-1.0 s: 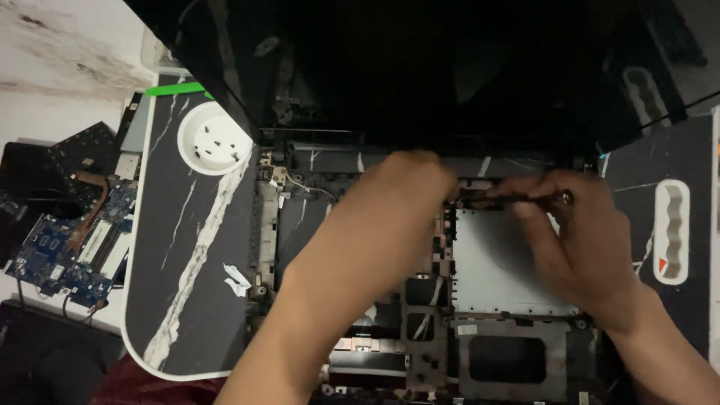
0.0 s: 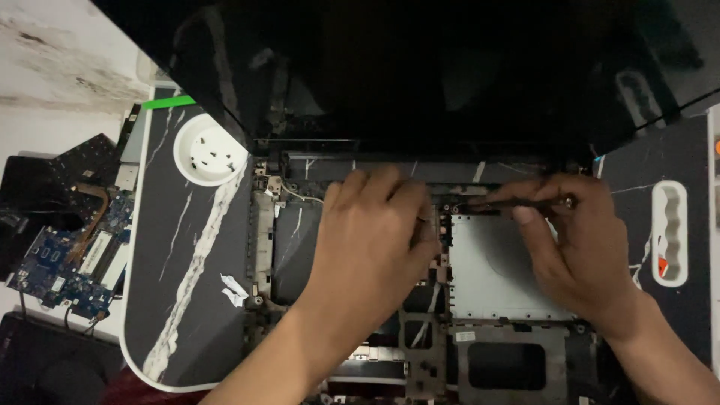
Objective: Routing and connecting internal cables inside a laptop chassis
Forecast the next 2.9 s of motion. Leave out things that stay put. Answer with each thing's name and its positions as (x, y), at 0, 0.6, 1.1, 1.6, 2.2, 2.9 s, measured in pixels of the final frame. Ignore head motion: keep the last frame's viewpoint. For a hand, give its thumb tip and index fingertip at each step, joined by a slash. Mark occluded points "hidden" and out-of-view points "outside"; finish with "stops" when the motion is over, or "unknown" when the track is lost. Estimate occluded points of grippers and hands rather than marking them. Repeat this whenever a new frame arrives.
left hand: (418, 226)/(416, 222) (442, 203)/(445, 207) (437, 201)/(441, 200) (426, 211)/(442, 205) (434, 207)/(441, 211) (442, 207)/(444, 204)
right hand: (524, 210)/(543, 197) (525, 212)/(543, 200) (523, 212)/(534, 203) (523, 205)/(543, 191) (496, 205)/(480, 212) (519, 199)/(554, 189)

